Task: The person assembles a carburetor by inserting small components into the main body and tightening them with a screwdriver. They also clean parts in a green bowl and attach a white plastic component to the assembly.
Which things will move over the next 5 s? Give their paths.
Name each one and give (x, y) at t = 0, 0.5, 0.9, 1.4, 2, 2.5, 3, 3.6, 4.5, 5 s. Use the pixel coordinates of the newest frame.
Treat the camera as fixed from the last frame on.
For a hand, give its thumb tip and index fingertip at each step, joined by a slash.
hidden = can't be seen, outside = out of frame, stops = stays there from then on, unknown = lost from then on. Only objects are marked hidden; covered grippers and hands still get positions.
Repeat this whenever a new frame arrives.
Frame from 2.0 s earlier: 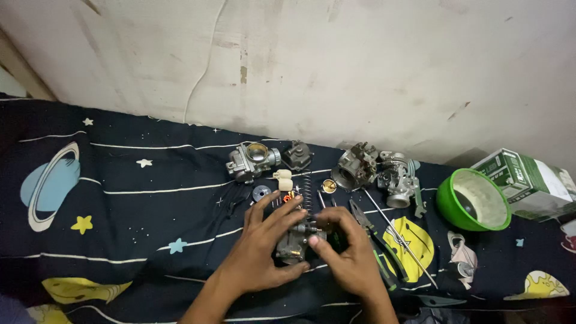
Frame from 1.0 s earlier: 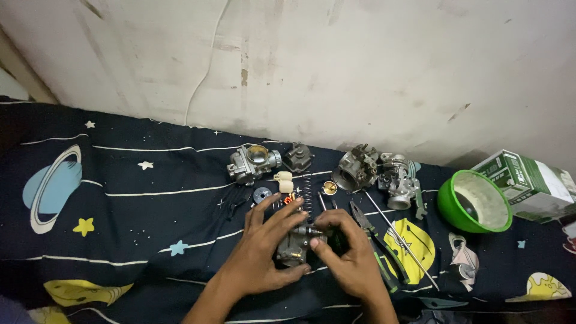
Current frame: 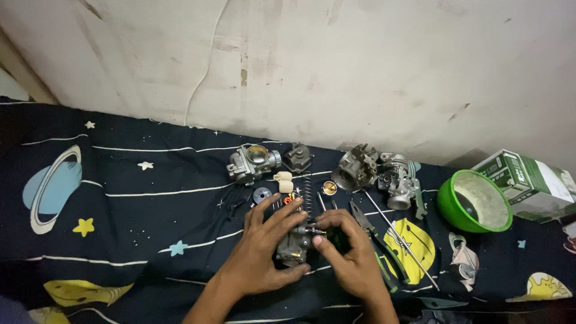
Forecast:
gray carburetor body: (293, 246) (293, 245) (293, 245) (287, 235) (244, 220) (230, 215) (232, 217) (235, 228) (240, 234) (261, 234)
black and brass choke plunger: (315, 231) (319, 230) (320, 226) (320, 215) (294, 196) (278, 195) hidden hidden (273, 200) (273, 200)
left hand: (308, 268)/(307, 214) (308, 269)/(306, 213) (307, 268)/(303, 213) (298, 258)/(289, 200) (263, 244)/(239, 190) (251, 232)/(217, 187) (254, 236)/(223, 191) (258, 248)/(234, 200) (257, 260)/(243, 206) (262, 277)/(251, 203)
right hand: (317, 237)/(319, 229) (323, 235)/(324, 227) (327, 231)/(326, 223) (327, 222)/(325, 213) (298, 196)/(296, 191) (278, 201)/(277, 194) (271, 199)/(276, 185) (272, 194)/(276, 184) (268, 238)/(266, 211) (290, 218)/(280, 204)

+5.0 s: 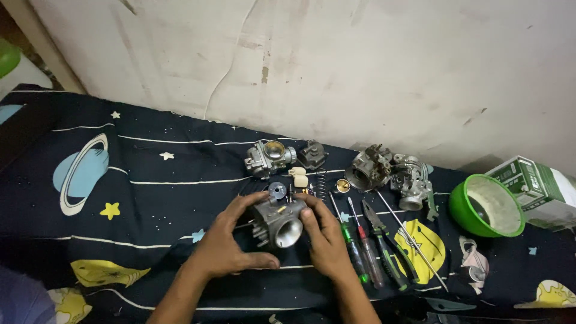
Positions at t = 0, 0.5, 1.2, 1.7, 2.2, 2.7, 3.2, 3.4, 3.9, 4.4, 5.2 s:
gray carburetor body: (278, 224) (275, 224) (263, 220) (259, 218) (259, 217) (258, 219) (254, 212) stops
small brass jet: hidden (307, 197) (307, 197) (307, 197) (307, 197) (307, 197) (307, 197) (307, 197) (315, 199) (322, 200) (496, 195)
left hand: (278, 265)/(268, 195) (274, 248)/(263, 202) (262, 247)/(250, 205) (254, 244)/(244, 202) (242, 229)/(244, 195) (234, 218)/(254, 192) (233, 211)/(244, 185) (272, 211)/(268, 177) (324, 209)/(324, 177) (350, 211)/(350, 179) (476, 219)/(481, 195)
right hand: (306, 211)/(296, 197) (297, 213)/(281, 210) (276, 244)/(282, 209) (270, 242)/(277, 206) (257, 253)/(282, 227) (266, 245)/(278, 236) (287, 242)/(294, 229) (311, 208)/(313, 193) (314, 210)/(305, 188) (328, 216)/(328, 197) (484, 202)/(485, 188)

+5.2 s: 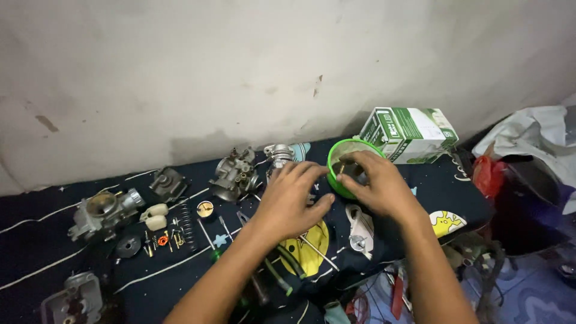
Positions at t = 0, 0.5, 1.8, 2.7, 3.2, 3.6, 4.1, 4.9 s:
small brass jet: (342, 168) (342, 174) hidden (344, 175) (345, 175) (346, 171) (329, 175) (284, 184)
left hand: (329, 200)/(330, 172) (334, 192)/(336, 164) (335, 196)/(336, 167) (331, 199)/(330, 168) (331, 200)/(332, 170) (329, 201)/(329, 171) (309, 202)/(306, 171) (276, 217)/(275, 182)
right hand: (339, 176)/(338, 161) (343, 179)/(341, 166) (339, 177)/(339, 169) (354, 174)/(347, 168) (349, 178)/(345, 169) (356, 174)/(352, 167) (347, 161)/(348, 158) (296, 182)/(291, 175)

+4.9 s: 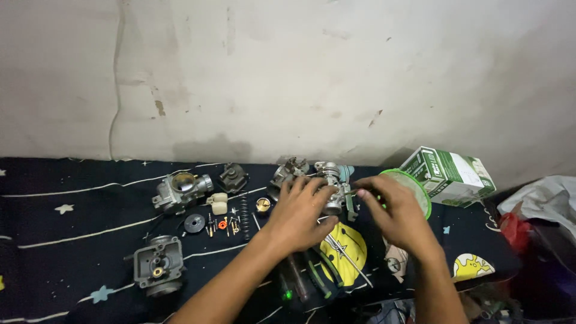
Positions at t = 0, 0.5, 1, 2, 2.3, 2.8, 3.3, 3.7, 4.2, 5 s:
gray carburetor body: (159, 266) (159, 266) (159, 266) (160, 267) (158, 269) (157, 265) (159, 268) (160, 268) (162, 257) (165, 247)
small brass jet: (351, 192) (257, 217) (178, 248) (152, 253) (150, 256) hidden hidden hidden hidden (185, 241)
left hand: (333, 221)/(335, 190) (261, 229)/(256, 193) (182, 274)/(178, 223) (186, 290)/(178, 239) (183, 288)/(177, 237) (181, 296)/(156, 241) (181, 300)/(165, 242) (186, 298)/(165, 239) (185, 278)/(138, 234) (175, 268)/(155, 221)
right hand: (359, 193)/(353, 186) (266, 217)/(264, 211) (184, 248)/(180, 245) (161, 250)/(160, 246) (159, 254)/(160, 250) (151, 264)/(149, 259) (152, 263)/(151, 259) (152, 265)/(149, 262) (161, 263)/(155, 258) (191, 246)/(192, 242)

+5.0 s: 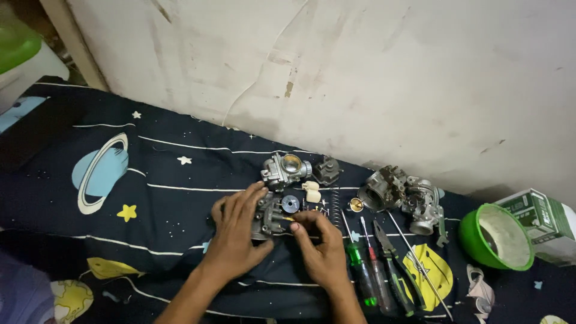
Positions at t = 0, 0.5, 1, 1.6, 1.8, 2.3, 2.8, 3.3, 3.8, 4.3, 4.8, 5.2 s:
right hand: (294, 225)/(293, 221) (296, 226)/(295, 226) (301, 221)/(307, 241) (295, 227)/(293, 222) (293, 227)/(294, 225) (293, 227)/(294, 230) (296, 223)/(304, 242) (294, 229)/(294, 226) (295, 225)/(306, 243) (294, 230)/(294, 225) stops

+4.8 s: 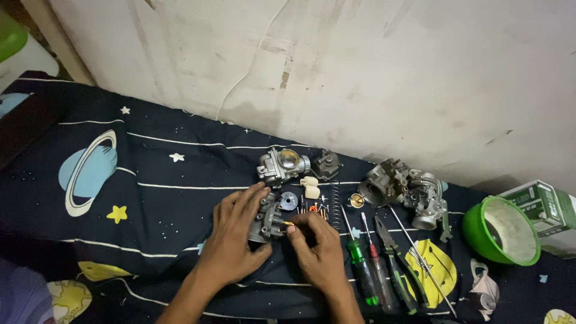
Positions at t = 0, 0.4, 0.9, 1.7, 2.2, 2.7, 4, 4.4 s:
gray carburetor body: (265, 221) (266, 220) (266, 221) (287, 223) (307, 229) (302, 227) (297, 225) (298, 225)
small brass jet: (288, 223) (287, 223) (287, 224) (331, 233) stops
left hand: (268, 244)/(268, 190) (267, 245)/(268, 191) (268, 247)/(270, 193) (291, 250)/(293, 192) (309, 254)/(314, 197) (306, 253)/(309, 197) (299, 249)/(302, 194) (298, 250)/(303, 194)
right hand: (291, 226)/(292, 227) (291, 226)/(291, 227) (292, 227)/(291, 228) (339, 242)/(344, 232) (374, 257)/(377, 247) (376, 268)/(380, 249) (379, 265)/(368, 247) (378, 265)/(368, 245)

